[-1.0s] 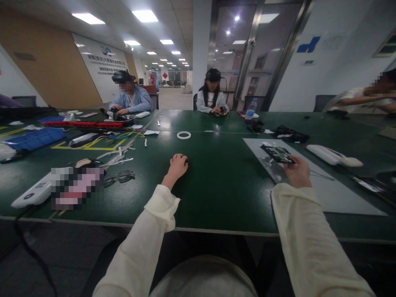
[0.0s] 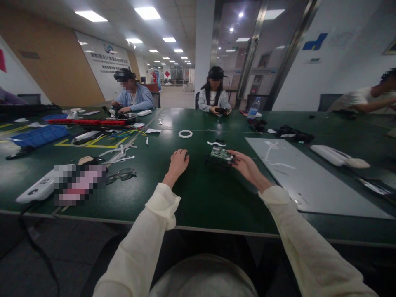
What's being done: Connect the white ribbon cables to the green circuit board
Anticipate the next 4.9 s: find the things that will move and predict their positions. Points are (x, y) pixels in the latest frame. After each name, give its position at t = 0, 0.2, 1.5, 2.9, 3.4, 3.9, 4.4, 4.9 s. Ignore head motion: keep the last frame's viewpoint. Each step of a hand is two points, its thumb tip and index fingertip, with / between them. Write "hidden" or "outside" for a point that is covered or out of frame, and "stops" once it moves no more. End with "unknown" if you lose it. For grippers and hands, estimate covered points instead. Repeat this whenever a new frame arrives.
green circuit board with black bracket and wires: (221, 158) (209, 167) (209, 169) hidden (210, 169) stops
white tape strip: (280, 164) (280, 164) (277, 165) (188, 173) stops
white tape strip: (271, 148) (271, 148) (271, 148) (271, 148) (248, 152) (221, 157) (190, 164) (190, 166)
left hand: (188, 156)/(189, 153) (192, 156)/(193, 151) (207, 175)/(210, 164) (204, 175)/(209, 166) (206, 174)/(209, 164) (206, 175)/(209, 164) (205, 174)/(206, 170) (206, 178)/(209, 166)
right hand: (236, 156)/(230, 152) (222, 165)/(216, 160) (284, 165)/(284, 169) (198, 167)/(207, 176) unknown

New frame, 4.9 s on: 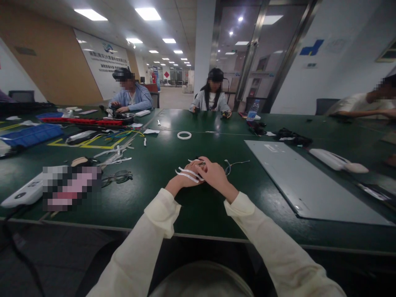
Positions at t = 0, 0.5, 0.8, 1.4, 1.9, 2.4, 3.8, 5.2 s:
green circuit board with black bracket and wires: (209, 173) (209, 173) (208, 173) (206, 170) (205, 168) (201, 157) (192, 147) (206, 161)
grey metal display panel: (311, 182) (312, 184) (311, 184) (312, 185) (306, 184) (297, 182) (255, 174) (225, 179)
white tape strip: (187, 176) (186, 176) (186, 175) (183, 174) (181, 174) (178, 170) (172, 168) (183, 173)
white tape strip: (189, 172) (191, 174) (190, 173) (188, 171) (186, 170) (182, 165) (176, 162) (187, 168)
right hand: (197, 166)/(199, 159) (255, 162)/(261, 160) (254, 163)/(258, 159) (256, 164)/(258, 158) (254, 161)/(253, 157) (249, 160)/(247, 157) (218, 167)/(214, 168) (206, 193)/(202, 197)

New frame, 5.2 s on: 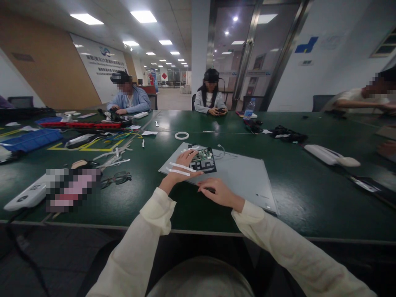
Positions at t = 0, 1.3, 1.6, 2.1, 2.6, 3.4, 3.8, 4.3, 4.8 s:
green circuit board with black bracket and wires: (202, 160) (212, 172) (211, 174) (213, 175) (212, 174) (211, 174) (213, 174) (211, 177) (211, 177)
grey metal display panel: (220, 176) (208, 174) stops
white tape strip: (179, 172) (189, 178) (190, 179) (190, 180) (191, 179) (192, 179) (192, 179) (190, 178) (190, 171)
white tape strip: (183, 167) (192, 174) (193, 175) (193, 175) (193, 175) (195, 175) (195, 174) (193, 173) (192, 168)
left hand: (202, 173)/(198, 153) (205, 182)/(209, 165) (209, 186)/(209, 164) (212, 185)/(209, 164) (211, 186)/(209, 164) (212, 185)/(209, 164) (213, 184)/(209, 163) (209, 173)/(208, 159) (201, 164)/(201, 159)
right hand: (201, 190)/(198, 194) (202, 199)/(200, 203) (217, 169)/(214, 174) (225, 166)/(227, 159) (230, 164)/(230, 160) (226, 166)/(229, 158) (226, 166)/(230, 158) (230, 157)/(228, 152) (203, 163)/(200, 162)

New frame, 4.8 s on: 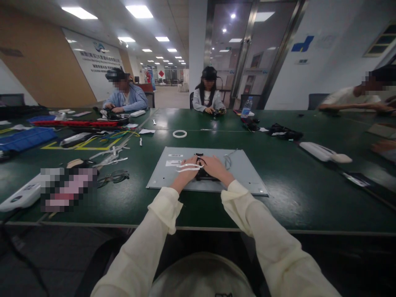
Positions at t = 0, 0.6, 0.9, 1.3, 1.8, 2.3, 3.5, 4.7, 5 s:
white tape strip: (188, 169) (188, 170) (188, 170) (187, 171) (182, 168) (187, 169) (200, 185) (199, 188) (199, 189)
white tape strip: (190, 166) (190, 168) (189, 168) (190, 165) (201, 153) (212, 166) (220, 176) (218, 179) (217, 181)
left hand: (198, 162)/(199, 157) (199, 164)/(195, 158) (200, 164)/(194, 158) (198, 159)/(193, 151) (192, 157)/(190, 151) (204, 155)/(210, 166) (213, 178)/(209, 182) unknown
right hand: (201, 161)/(198, 159) (203, 160)/(204, 163) (204, 159)/(204, 162) (201, 158)/(203, 168) (211, 153)/(213, 160) (222, 162)/(227, 170) (223, 171)/(227, 178) (225, 172)/(229, 170) (230, 170)/(232, 168)

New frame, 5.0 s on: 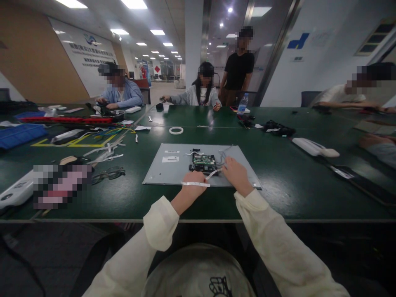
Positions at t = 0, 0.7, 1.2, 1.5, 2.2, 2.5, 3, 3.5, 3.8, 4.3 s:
white tape strip: (196, 184) (191, 182) (200, 156) (196, 157) (193, 167) stops
left hand: (205, 180)/(200, 182) (203, 182)/(199, 185) (184, 156)/(182, 171) (191, 151)/(193, 161) (191, 160)/(190, 164) (192, 161)/(190, 165) (192, 161)/(191, 164) (190, 161)/(190, 165) (191, 163)/(191, 165) (189, 164)/(190, 161)
right hand: (225, 165)/(227, 163) (209, 188)/(202, 185) (213, 165)/(208, 161) (205, 165)/(200, 162) (201, 175)/(198, 175) (201, 177)/(198, 177) (200, 179)/(197, 178) (200, 180)/(197, 179) stops

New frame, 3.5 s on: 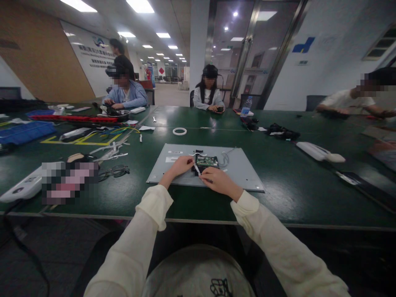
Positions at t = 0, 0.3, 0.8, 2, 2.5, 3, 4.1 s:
green circuit board with black bracket and wires: (207, 163) (207, 163) (207, 163) (208, 163) (222, 157) (249, 157) (268, 157)
grey metal display panel: (205, 167) (205, 167) (205, 167) (205, 166) (226, 164) (262, 165) (287, 172)
white tape strip: (197, 169) (197, 170) (198, 170) (196, 167) (210, 158) hidden hidden
left hand: (194, 162)/(193, 166) (194, 164)/(194, 166) (193, 164)/(193, 161) (185, 155)/(187, 155) (184, 156)/(187, 156) (186, 157)/(188, 158) (187, 158)/(189, 159)
right hand: (203, 180)/(200, 180) (204, 181)/(200, 181) (204, 182)/(201, 183) (200, 186)/(194, 170) (208, 169)/(210, 156) (231, 156)/(238, 149) (251, 156)/(261, 154)

